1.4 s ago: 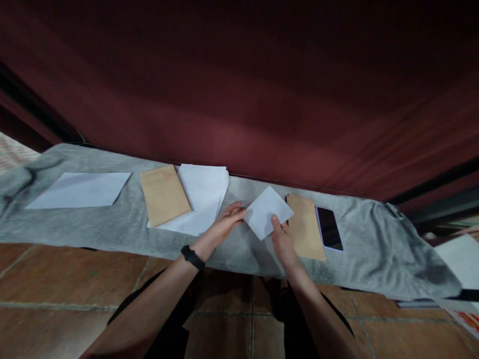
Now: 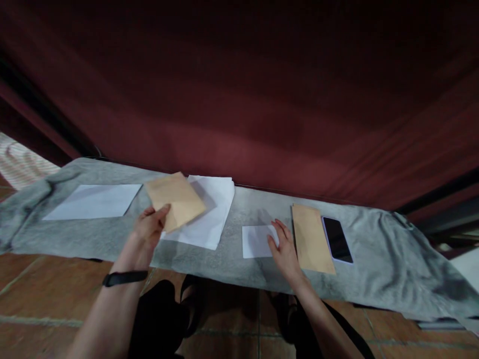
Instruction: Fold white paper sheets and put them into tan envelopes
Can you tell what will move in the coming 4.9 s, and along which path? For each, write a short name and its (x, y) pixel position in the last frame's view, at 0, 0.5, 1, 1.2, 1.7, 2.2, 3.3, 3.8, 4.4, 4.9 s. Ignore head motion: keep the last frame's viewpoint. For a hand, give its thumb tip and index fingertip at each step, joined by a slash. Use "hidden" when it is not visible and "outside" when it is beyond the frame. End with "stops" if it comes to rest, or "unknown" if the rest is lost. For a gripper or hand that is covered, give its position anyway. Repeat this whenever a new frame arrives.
folded white paper sheet: (260, 241) (260, 241) (260, 241) (260, 241) (260, 241) (260, 241) (260, 241) (260, 241) (260, 241) (270, 240)
tan envelope: hidden (237, 207) (236, 208) (244, 214) (258, 218) (255, 236) (257, 241) (261, 254) (238, 226) (223, 226)
right hand: (270, 237)/(270, 224) (259, 235)/(256, 228) (264, 232)/(260, 227) (264, 236)/(260, 231) (278, 234)/(277, 239) (275, 242)/(271, 238) (282, 252)/(277, 250) unknown

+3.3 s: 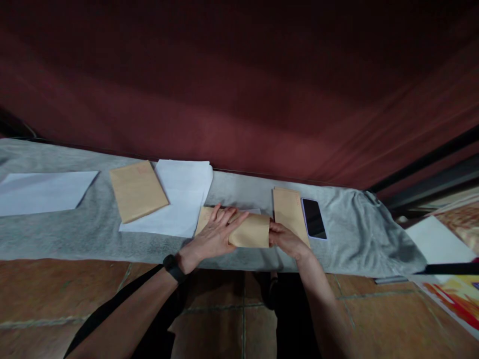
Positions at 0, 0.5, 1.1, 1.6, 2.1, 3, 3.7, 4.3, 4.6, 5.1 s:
folded white paper sheet: (225, 235) (225, 235) (225, 235) (243, 226) (264, 205) (264, 213) (273, 212) (278, 205) (273, 208) (278, 210)
tan envelope: (234, 227) (238, 239) (213, 213) (198, 214) (199, 214) (201, 212) (224, 215) (229, 215) stops
left hand: (237, 243)/(248, 213) (237, 255)/(255, 228) (212, 229)/(216, 195) (196, 230)/(201, 195) (197, 231)/(202, 195) (203, 229)/(206, 194) (221, 232)/(227, 197) (229, 235)/(235, 200) (230, 235)/(238, 203) (231, 231)/(239, 202)

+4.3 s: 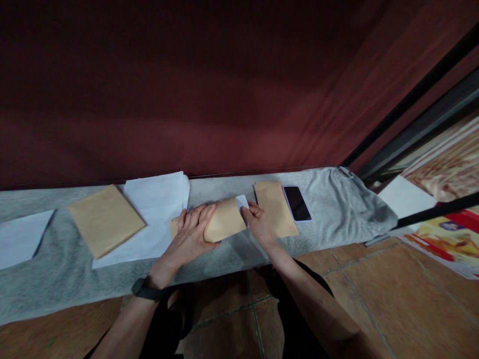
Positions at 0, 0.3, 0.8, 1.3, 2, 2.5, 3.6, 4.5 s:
tan envelope: (211, 222) (210, 224) (210, 222) (217, 204) (208, 208) (209, 207) (223, 217) (225, 217)
left hand: (216, 242)/(214, 206) (218, 242)/(217, 208) (217, 237)/(218, 207) (207, 220)/(197, 215) (215, 224)/(215, 218) (216, 223)/(215, 217) (213, 236)/(207, 229) (238, 258)/(239, 237)
right hand: (243, 208)/(238, 214) (240, 215)/(237, 223) (238, 216)/(239, 214) (241, 211)/(241, 214) (233, 221)/(231, 225) unknown

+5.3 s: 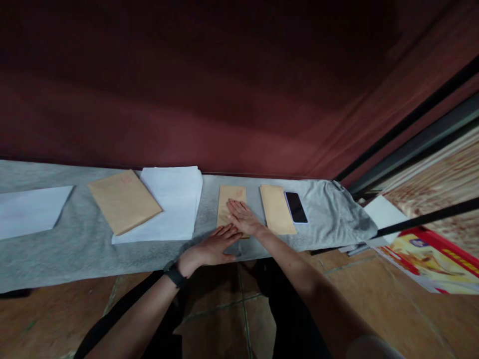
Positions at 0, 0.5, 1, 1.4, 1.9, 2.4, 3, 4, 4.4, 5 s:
left hand: (234, 261)/(242, 236) (232, 262)/(241, 244) (230, 262)/(241, 242) (230, 226)/(233, 227) (234, 211)/(235, 201) (246, 204)/(246, 193) (243, 228)/(246, 213) (236, 221)/(239, 216) (244, 206)/(245, 196) (245, 221)/(247, 210)
right hand: (228, 217)/(227, 205) (229, 231)/(224, 221) (235, 203)/(237, 192) (232, 219)/(233, 205) (233, 240)/(227, 233) (236, 235)/(233, 240) (244, 226)/(242, 235) (237, 229)/(237, 215) (239, 247)/(231, 238) (247, 217)/(242, 219)

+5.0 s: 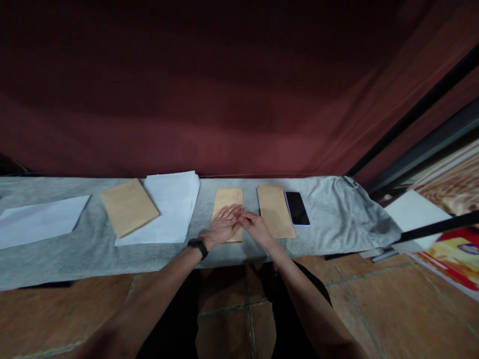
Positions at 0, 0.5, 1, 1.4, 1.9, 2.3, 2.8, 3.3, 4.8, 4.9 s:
left hand: (240, 224)/(243, 212) (235, 249)/(239, 231) (228, 237)/(235, 233) (227, 236)/(228, 225) (222, 235)/(212, 215) (222, 234)/(213, 209) (218, 237)/(220, 217) (234, 239)/(235, 222) (239, 221)/(240, 211) (236, 230)/(237, 218)
right hand: (241, 219)/(236, 222) (242, 223)/(234, 218) (239, 228)/(234, 222) (226, 255)/(230, 234) (230, 251)/(234, 230) (237, 237)/(236, 222) (239, 235)/(240, 219) (231, 251)/(228, 232) (235, 231)/(237, 218) (235, 231)/(237, 217)

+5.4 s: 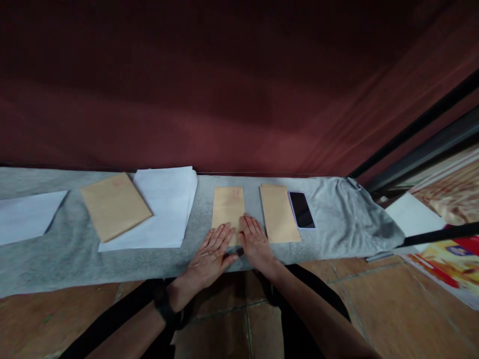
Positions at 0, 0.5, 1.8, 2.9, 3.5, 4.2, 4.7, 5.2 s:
tan envelope: (228, 215) (230, 214) (230, 213) (237, 221) (238, 221) (237, 220) (234, 213) (235, 216)
left hand: (236, 256)/(235, 231) (227, 253)/(227, 230) (227, 233)/(222, 214) (226, 242)/(222, 228) (228, 242)/(228, 228) (229, 243)/(228, 233) (228, 237)/(229, 230) (224, 238)/(229, 230)
right hand: (241, 234)/(241, 218) (236, 256)/(239, 233) (234, 244)/(240, 223) (242, 225)/(236, 216) (236, 210)/(246, 198) (231, 225)/(233, 211) (234, 219)/(235, 205) (237, 214)/(240, 202)

